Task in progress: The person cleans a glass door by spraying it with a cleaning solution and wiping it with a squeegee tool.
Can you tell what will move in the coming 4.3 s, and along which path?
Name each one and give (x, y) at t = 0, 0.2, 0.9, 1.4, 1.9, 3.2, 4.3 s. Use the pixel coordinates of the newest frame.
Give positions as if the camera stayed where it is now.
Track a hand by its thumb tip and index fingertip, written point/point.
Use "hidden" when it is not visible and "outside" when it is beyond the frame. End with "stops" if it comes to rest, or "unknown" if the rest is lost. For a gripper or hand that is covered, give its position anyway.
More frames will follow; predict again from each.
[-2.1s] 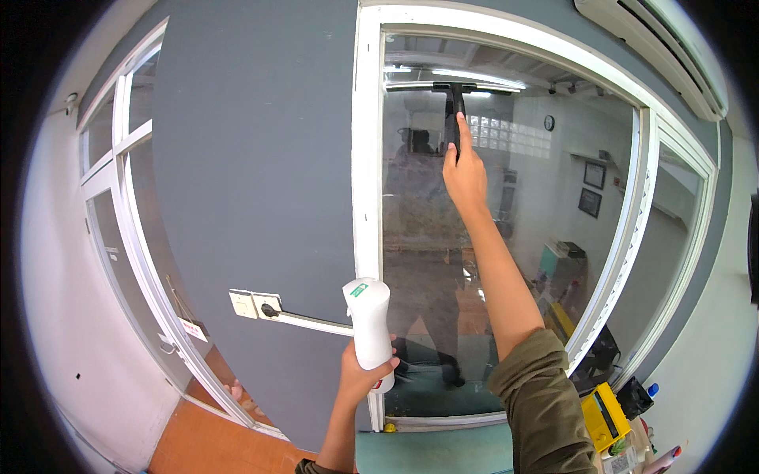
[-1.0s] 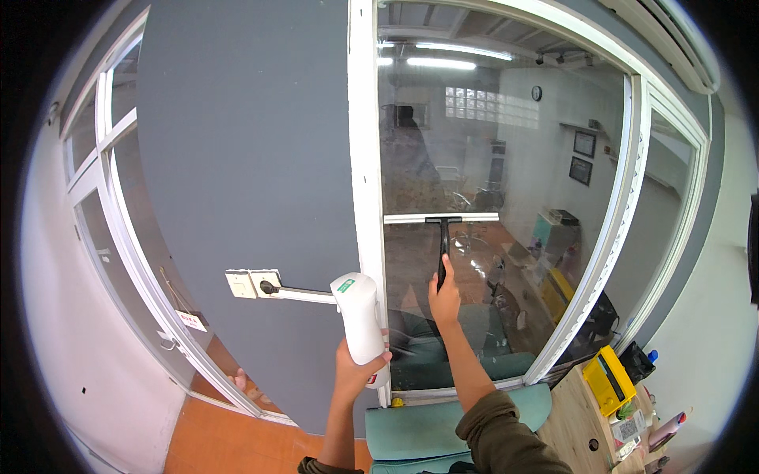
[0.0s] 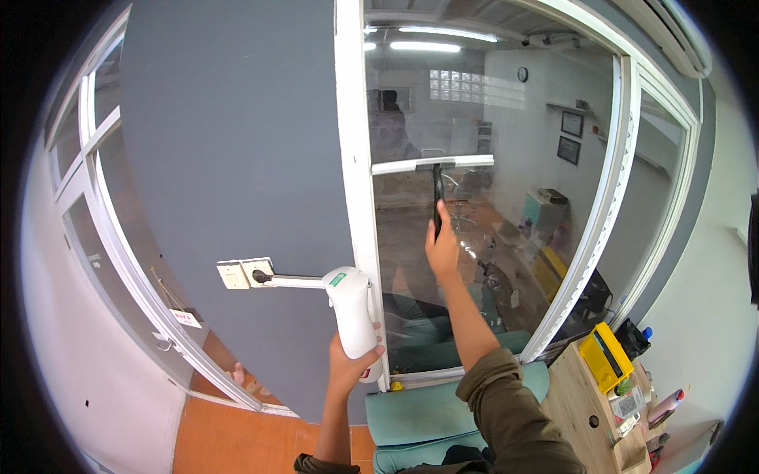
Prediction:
black-handled squeegee: (438, 175) (431, 219) (511, 150) (503, 219) (542, 226) (549, 249) (450, 309)
white spray bottle: (355, 320) (358, 320) (399, 301) (463, 286) (507, 269) (537, 283) (486, 340)
left hand: (380, 348)/(368, 325) (383, 349)/(371, 326) (427, 330)/(414, 305) (486, 313)/(472, 291) (527, 294)/(514, 273) (555, 302)/(543, 285) (507, 374)/(486, 343)
right hand: (429, 223)/(438, 203) (424, 265)/(432, 247) (499, 201)/(511, 179) (499, 260)/(506, 244) (541, 266)/(548, 252) (549, 282)/(557, 268) (474, 370)/(469, 352)

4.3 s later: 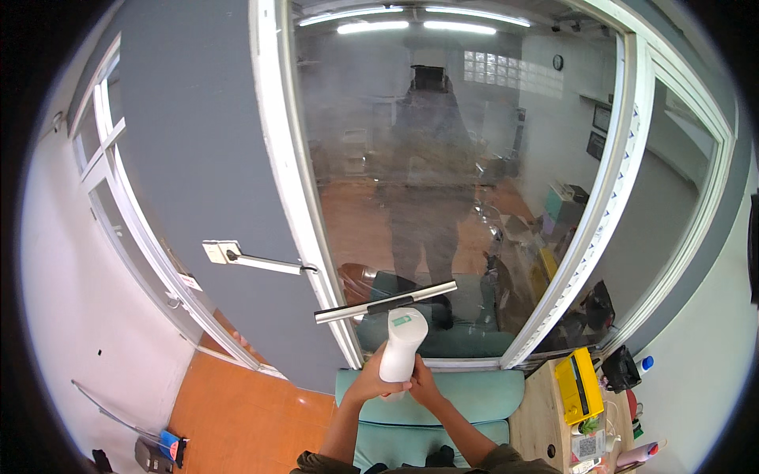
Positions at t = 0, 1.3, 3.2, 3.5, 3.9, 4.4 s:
black-handled squeegee: (390, 306) (376, 355) (354, 375) (355, 367) (352, 358) (353, 350)
white spray bottle: (402, 346) (394, 389) (415, 406) (416, 404) (421, 400) (403, 388)
left hand: (410, 386)/(407, 348) (396, 418)/(394, 383) (363, 399)/(366, 392) (360, 394)/(364, 387) (356, 385)/(360, 379) (362, 373)/(363, 371)
right hand: (402, 371)/(401, 352) (373, 396)/(384, 371) (406, 405)/(415, 393) (408, 401)/(420, 390) (415, 396)/(431, 387) (392, 385)/(402, 377)

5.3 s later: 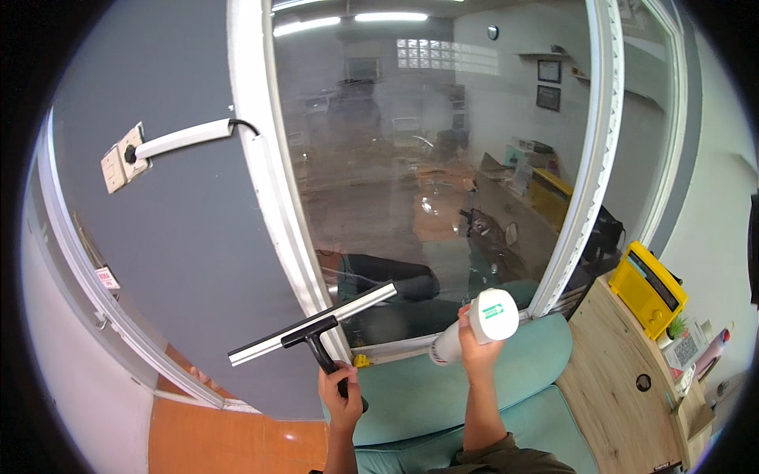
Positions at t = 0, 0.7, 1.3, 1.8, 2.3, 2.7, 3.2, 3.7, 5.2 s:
black-handled squeegee: (314, 341) (387, 313) (430, 304) (457, 282) (471, 266) (477, 262) (495, 242) (505, 246) (338, 299)
white spray bottle: (478, 325) (514, 319) (566, 293) (563, 296) (584, 288) (586, 291) (601, 266) (606, 274) (469, 327)
left hand: (351, 377)/(349, 372) (420, 348)/(421, 344) (459, 339)/(463, 333) (474, 323)/(482, 316) (483, 312)/(491, 305) (487, 308)/(494, 301) (504, 286)/(510, 281) (513, 289)/(520, 283) (363, 343)/(369, 335)
right hand: (451, 322)/(472, 305) (484, 323)/(499, 303) (546, 295)/(560, 272) (543, 298)/(553, 283) (570, 284)/(582, 268) (571, 286)/(578, 274) (587, 258)/(597, 251) (592, 263)/(600, 261) (448, 332)/(459, 312)

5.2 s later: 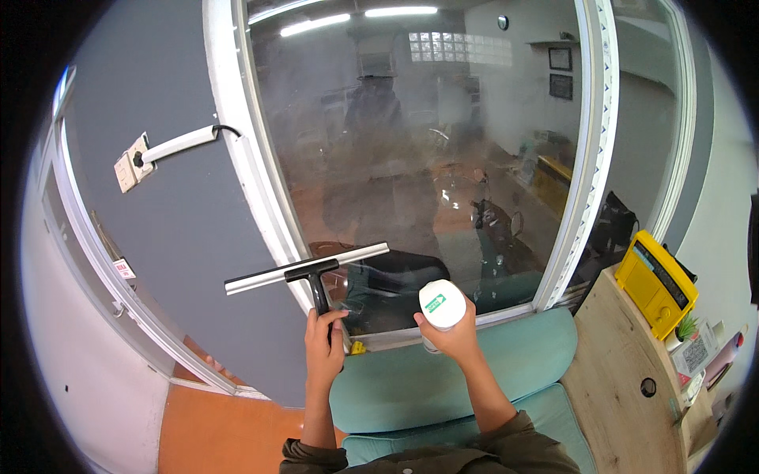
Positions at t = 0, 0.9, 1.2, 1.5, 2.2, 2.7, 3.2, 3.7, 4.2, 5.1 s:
black-handled squeegee: (314, 280) (278, 307) (298, 300) (324, 289) (396, 268) (431, 258) (460, 248) (462, 245) (450, 248) (386, 272)
white spray bottle: (440, 312) (392, 320) (421, 313) (435, 314) (508, 301) (530, 298) (566, 285) (580, 284) (555, 279) (428, 308)
left hand: (337, 322)/(343, 314) (299, 344)/(304, 335) (317, 339)/(322, 331) (339, 329)/(346, 321) (405, 310)/(415, 303) (441, 299)/(449, 292) (468, 289)/(477, 282) (469, 285)/(478, 278) (470, 299)/(475, 289) (435, 352)/(426, 302)
right hand: (418, 316)/(431, 296) (369, 316)/(382, 307) (398, 309)/(413, 296) (416, 311)/(429, 302) (491, 297)/(502, 288) (513, 297)/(523, 286) (550, 277)/(559, 273) (566, 276)/(575, 272) (538, 278)/(545, 264) (408, 309)/(391, 303)

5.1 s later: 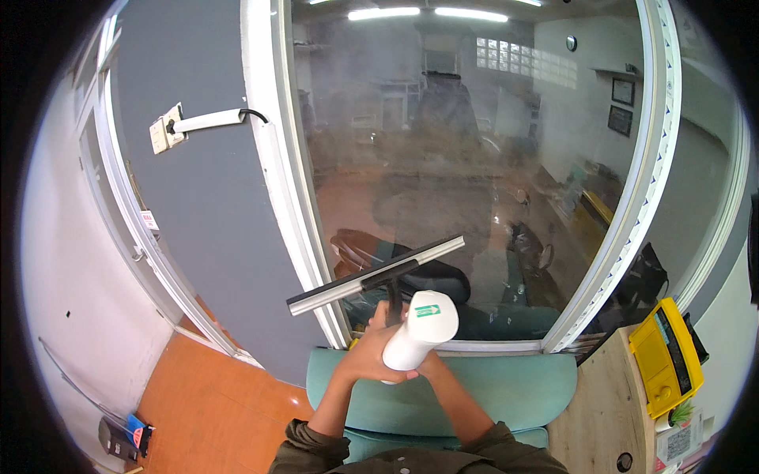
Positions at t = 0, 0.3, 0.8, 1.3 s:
black-handled squeegee: (391, 282) (385, 265) (430, 204) (370, 88)
white spray bottle: (417, 333) (395, 316) (352, 321) (306, 285)
left hand: (412, 377)/(418, 325) (388, 366)/(402, 312) (355, 360)/(361, 311) (323, 316)/(315, 287)
right hand: (404, 325)/(390, 314) (386, 320)/(385, 309) (396, 263)/(422, 247) (361, 147)/(374, 116)

